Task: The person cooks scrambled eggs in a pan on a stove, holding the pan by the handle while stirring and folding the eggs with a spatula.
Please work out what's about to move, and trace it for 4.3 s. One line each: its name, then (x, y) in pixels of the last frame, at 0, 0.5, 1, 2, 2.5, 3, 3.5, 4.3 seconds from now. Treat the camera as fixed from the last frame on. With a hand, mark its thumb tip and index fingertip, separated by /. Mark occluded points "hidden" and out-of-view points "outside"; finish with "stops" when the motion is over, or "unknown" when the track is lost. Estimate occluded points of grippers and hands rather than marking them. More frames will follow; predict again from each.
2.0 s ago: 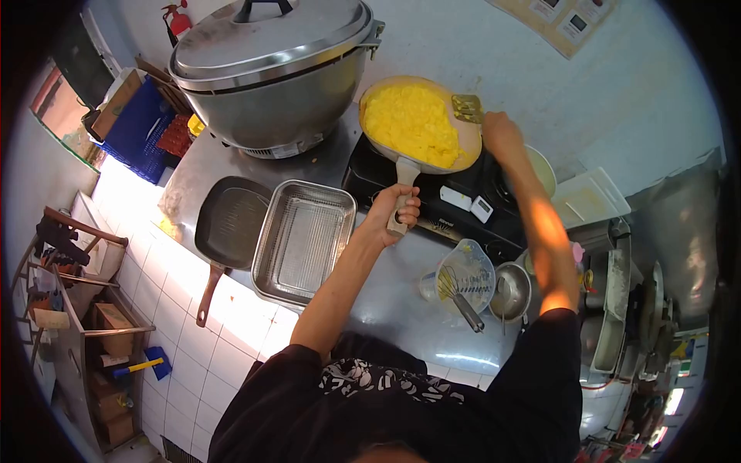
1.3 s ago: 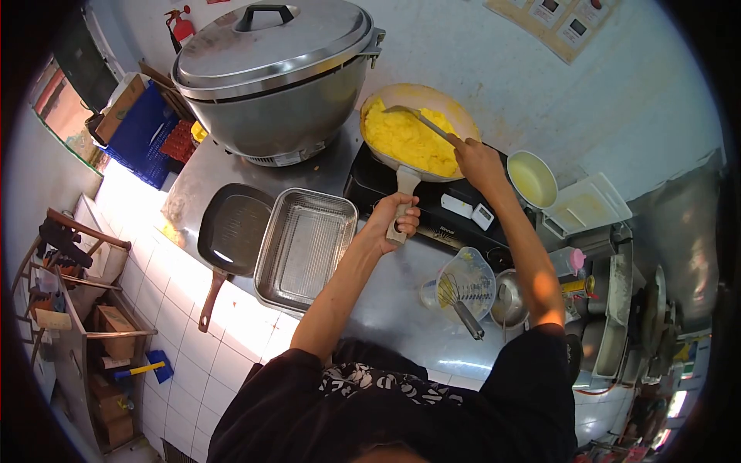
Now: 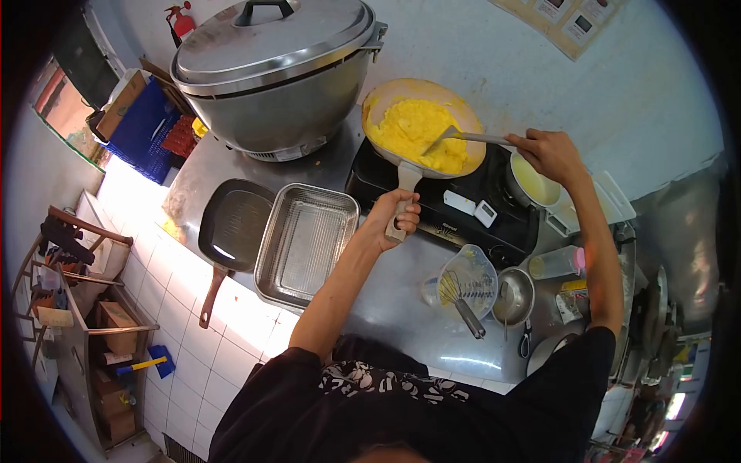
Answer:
slotted spatula: (465, 137) (430, 127) (404, 143) (394, 105) (462, 118) (442, 122) (482, 162) (467, 153)
right hand: (525, 151)/(512, 139) (458, 158)/(453, 143) (431, 164)/(431, 165) (410, 112)/(412, 110) (515, 128)/(508, 119) (470, 145)/(466, 136) (522, 177)/(515, 164) (509, 173)/(505, 158)

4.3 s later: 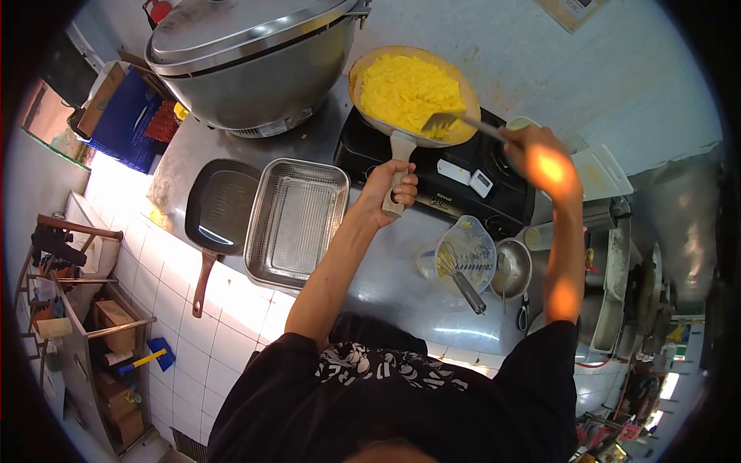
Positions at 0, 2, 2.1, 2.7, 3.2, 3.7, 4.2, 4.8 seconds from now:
slotted spatula: (465, 120) (387, 109) (377, 102) (412, 76) (464, 84) (463, 95) (479, 81) (430, 87)
right hand: (511, 142)/(506, 126) (424, 106)/(424, 103) (405, 108)/(404, 104) (436, 75)/(436, 72) (480, 90)/(480, 89) (491, 124)/(488, 115) (514, 109)/(512, 100) (466, 105)/(463, 94)

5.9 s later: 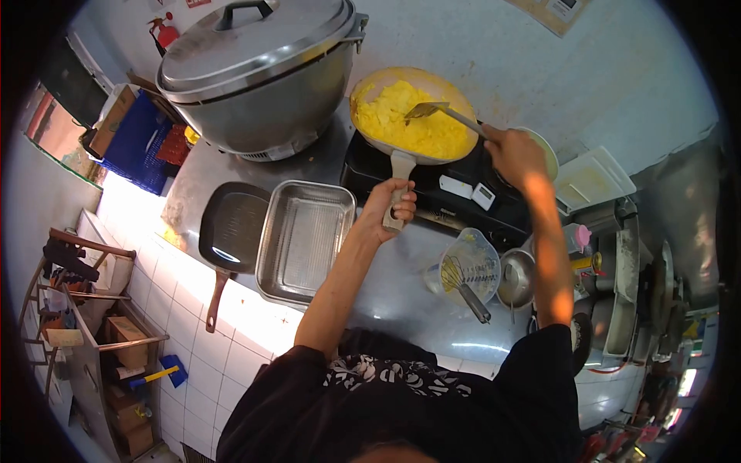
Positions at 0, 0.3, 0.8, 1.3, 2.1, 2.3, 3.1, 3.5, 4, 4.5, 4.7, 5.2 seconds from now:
slotted spatula: (448, 112) (451, 145) (478, 144) (455, 108) (446, 100) (459, 115) (451, 145) (443, 116) (419, 114) (386, 129) (399, 100) (367, 121)
yellow scrambled eggs: (409, 122) (407, 118) (409, 118) (406, 116) (402, 116) (399, 117) (403, 115) (402, 117) (399, 116) (397, 106) (385, 112) (435, 112)
right hand: (493, 147)/(487, 130) (490, 169)/(485, 153) (518, 153)/(512, 140) (496, 130)/(491, 120) (481, 107)/(479, 104) (508, 122)/(501, 114) (493, 151)/(493, 142) (479, 133)/(481, 134) (449, 133)/(451, 136) (408, 138)/(408, 134) (413, 119)/(410, 114) (380, 117)/(378, 108)

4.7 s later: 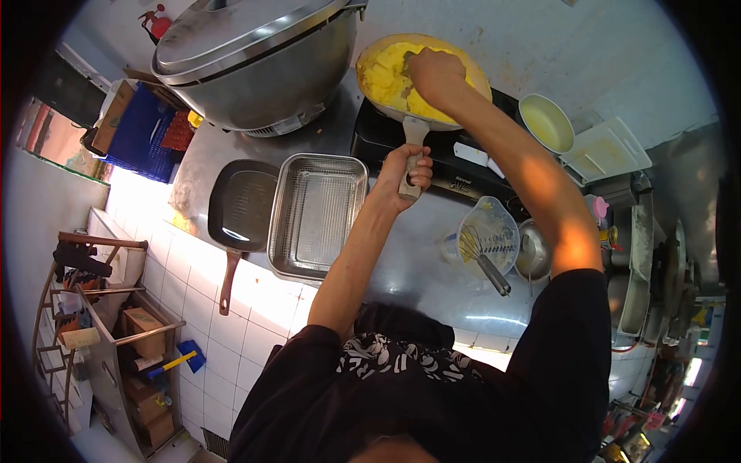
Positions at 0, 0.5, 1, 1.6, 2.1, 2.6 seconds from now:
slotted spatula: (409, 64) (376, 86) (385, 75) (411, 58) (439, 70) (472, 86)
yellow scrambled eggs: (395, 76) (448, 74) (428, 93) (423, 93) (449, 78) (432, 89)
right hand: (425, 83)/(422, 78) (390, 81)/(387, 72) (410, 53)/(409, 57) (424, 43)/(425, 41) (405, 76)/(402, 65) (512, 130)/(515, 121)

